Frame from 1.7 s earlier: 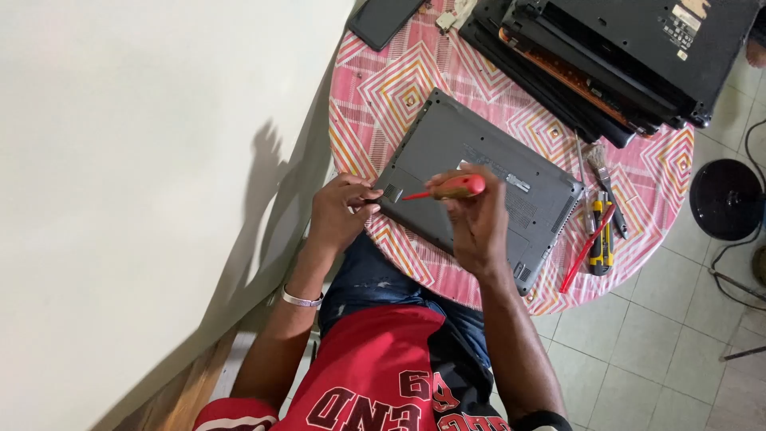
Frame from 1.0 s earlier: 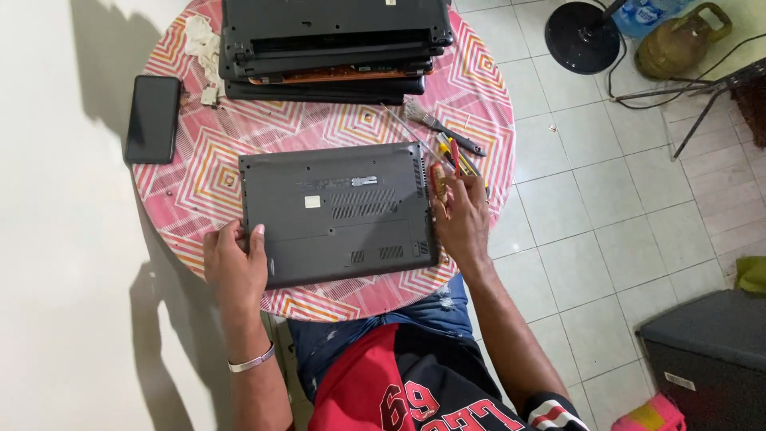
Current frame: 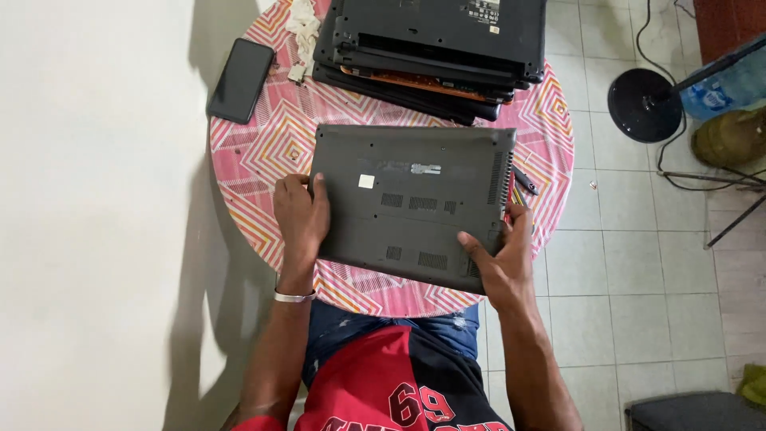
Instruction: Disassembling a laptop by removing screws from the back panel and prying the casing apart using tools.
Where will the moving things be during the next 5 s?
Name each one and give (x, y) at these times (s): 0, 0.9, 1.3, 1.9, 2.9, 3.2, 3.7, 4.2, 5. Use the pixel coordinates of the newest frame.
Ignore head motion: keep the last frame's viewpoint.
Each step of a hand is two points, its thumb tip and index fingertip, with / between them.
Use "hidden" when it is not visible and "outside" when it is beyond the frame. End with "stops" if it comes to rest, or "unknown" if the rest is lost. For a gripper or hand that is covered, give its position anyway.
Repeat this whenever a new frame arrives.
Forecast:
dark grey laptop: (410, 206) (375, 181) (392, 179) (391, 172) (449, 158) (464, 164) (489, 170) (521, 176) (521, 198)
left hand: (317, 177)/(307, 183) (313, 124)/(317, 114) (329, 151)/(332, 142) (337, 162)/(340, 154) (367, 122)/(378, 120) (338, 123)/(354, 119) (324, 97)/(340, 102) (333, 188)/(335, 183) (333, 232)/(332, 228)
right hand: (460, 232)/(496, 209) (443, 256)/(409, 230) (450, 259)/(438, 230) (443, 271)/(434, 236) (485, 235)/(528, 262) (496, 246)/(537, 246) (502, 244)/(533, 248) (533, 253)/(577, 232) (548, 266)/(566, 255)

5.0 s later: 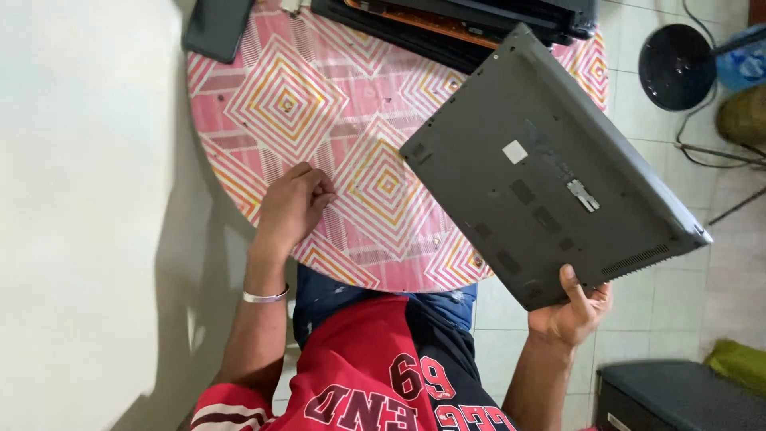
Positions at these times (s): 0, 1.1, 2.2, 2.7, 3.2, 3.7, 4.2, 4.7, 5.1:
dark grey laptop: (548, 177) (534, 182) (544, 185) (539, 184) (532, 183) (530, 188) (531, 184) stops
left hand: (332, 199)/(331, 194) (247, 135)/(245, 134) (317, 121)/(323, 115) (392, 101)/(396, 97) (378, 109)/(373, 111) (322, 67)/(315, 65) (268, 77)/(271, 61) (229, 101)/(236, 82) (278, 78)/(279, 77)
right hand: (568, 256)/(590, 246) (560, 267)/(576, 250) (560, 254)/(581, 254) (559, 256)/(580, 256) (554, 250)/(573, 251) (551, 266)/(574, 246) (553, 265)/(576, 245) (553, 268)/(583, 243) (553, 268)/(584, 244)

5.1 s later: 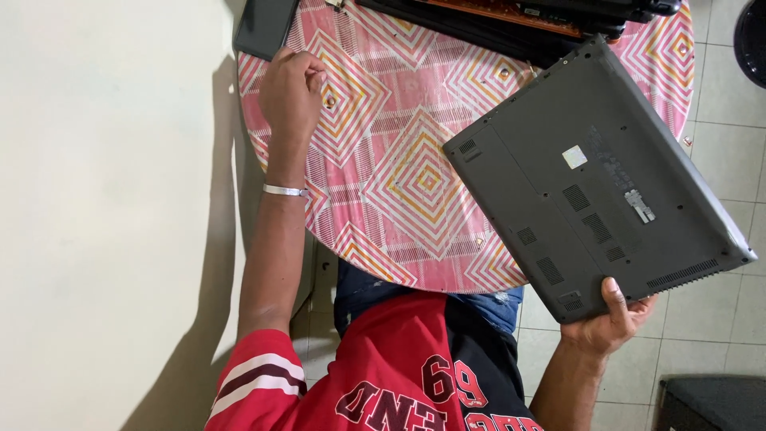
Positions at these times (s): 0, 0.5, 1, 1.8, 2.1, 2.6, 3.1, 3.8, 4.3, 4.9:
dark grey laptop: (594, 183) (588, 178) (589, 181) (597, 183) (546, 191) (412, 207) (420, 196) (425, 176) stops
left hand: (320, 76)/(321, 74) (275, 128)/(281, 122) (271, 128)/(277, 120) (288, 137)/(298, 125) (347, 157)/(353, 147) (290, 235)/(295, 228) (314, 231)/(308, 215) (356, 251)/(329, 202) (350, 254)/(325, 231) (318, 259)/(311, 241)
right hand: (609, 280)/(651, 255) (613, 274)/(648, 246) (614, 277)/(648, 248) (610, 282)/(647, 247) (595, 283)/(624, 260) (496, 246)/(507, 228) (516, 204)/(528, 187) (499, 255)/(531, 197) (492, 255)/(504, 234) (447, 265)/(455, 251)

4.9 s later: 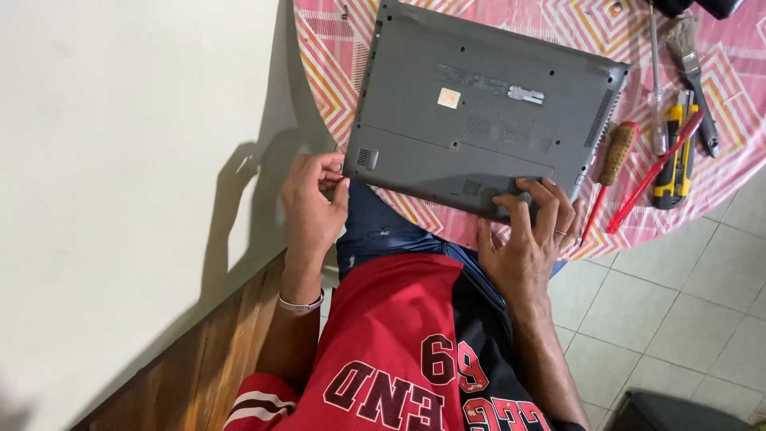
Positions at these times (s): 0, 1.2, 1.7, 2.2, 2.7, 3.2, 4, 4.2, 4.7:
dark grey laptop: (481, 114) (479, 117) (479, 117) (487, 113) (494, 122) (479, 138) (473, 145) stops
left hand: (342, 179)/(340, 156) (366, 182)/(414, 141) (365, 183)/(405, 144) (364, 186)/(415, 144) (363, 188)/(359, 130) (365, 183)/(352, 162) (350, 213)/(343, 161) (351, 213)/(347, 146) (359, 222)/(349, 163)
right hand: (479, 220)/(496, 205) (480, 211)/(469, 162) (477, 214)/(477, 158) (461, 201)/(460, 166) (554, 234)/(600, 202) (550, 235)/(575, 226) (539, 241)/(565, 233) (540, 241)/(567, 232) (547, 234)/(573, 223)

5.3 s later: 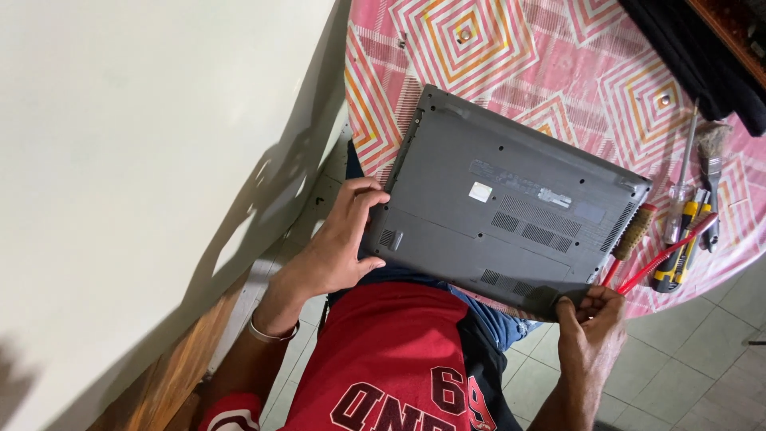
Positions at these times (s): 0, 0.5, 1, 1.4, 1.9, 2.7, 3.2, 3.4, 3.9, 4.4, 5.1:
dark grey laptop: (505, 204) (516, 204) (585, 237) (607, 235) (621, 241) (628, 248) (636, 248) (640, 246) (631, 226) (615, 207) (512, 199)
red screwdriver with tan grip: (632, 236) (632, 236) (632, 236) (642, 231) (651, 235) (658, 240) (639, 234) (639, 236) (652, 253) (667, 271) (690, 375)
left hand: (387, 269)/(386, 200) (408, 240)/(422, 196) (550, 327)/(598, 319) (554, 319)/(585, 312) (578, 326)/(587, 320) (584, 341)/(592, 312) (604, 326)/(609, 310) (630, 258)/(649, 240) (660, 194)/(660, 183) (646, 195)/(656, 180) (448, 120)/(457, 108)
right hand: (565, 302)/(587, 292) (611, 300)/(625, 294) (641, 310)/(657, 304) (641, 302)/(653, 302) (655, 310)/(661, 301) (660, 309)/(664, 302) (635, 293)/(654, 289) (636, 292)/(654, 296) (642, 296)/(641, 298) (636, 299)/(633, 295) (639, 308)/(647, 312)

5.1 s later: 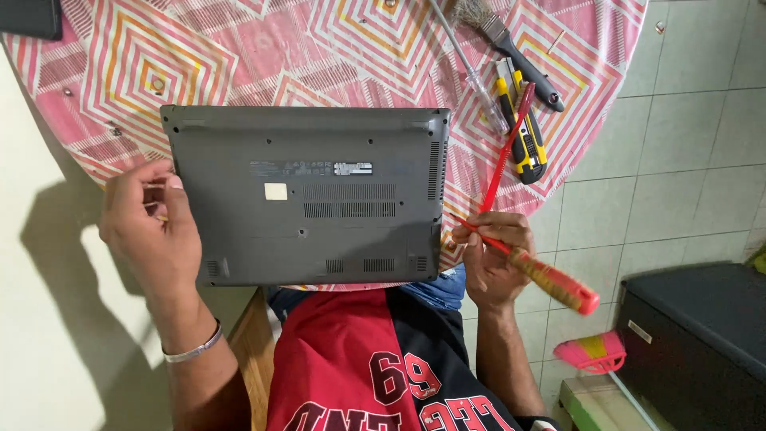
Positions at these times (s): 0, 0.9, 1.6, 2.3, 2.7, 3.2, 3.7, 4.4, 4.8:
dark grey laptop: (311, 195) (294, 196) (270, 213) (290, 208) (294, 186) (302, 166) (309, 170) (313, 175) (315, 178)
red screwdriver with tan grip: (545, 278) (434, 287) (459, 337) (455, 175) (486, 94) (450, 111) stops
red toothbrush: (506, 150) (506, 150) (506, 150) (506, 150) (506, 150) (511, 130) (494, 181) (467, 104) (463, 138)
left hand: (167, 182)/(167, 166) (186, 253)/(170, 231) (194, 314)/(198, 294) (316, 292)/(318, 250) (337, 271)/(322, 221) (344, 242)/(335, 221) (361, 239)/(356, 222) (367, 236)/(349, 231) (368, 236)/(349, 230)
right hand: (475, 232)/(483, 232) (426, 234)/(423, 212) (415, 281)/(434, 248) (428, 226)/(431, 197) (465, 130)/(488, 124) (486, 168)/(495, 155) (487, 199)/(499, 183) (483, 106)/(487, 74) (492, 101)/(497, 83)

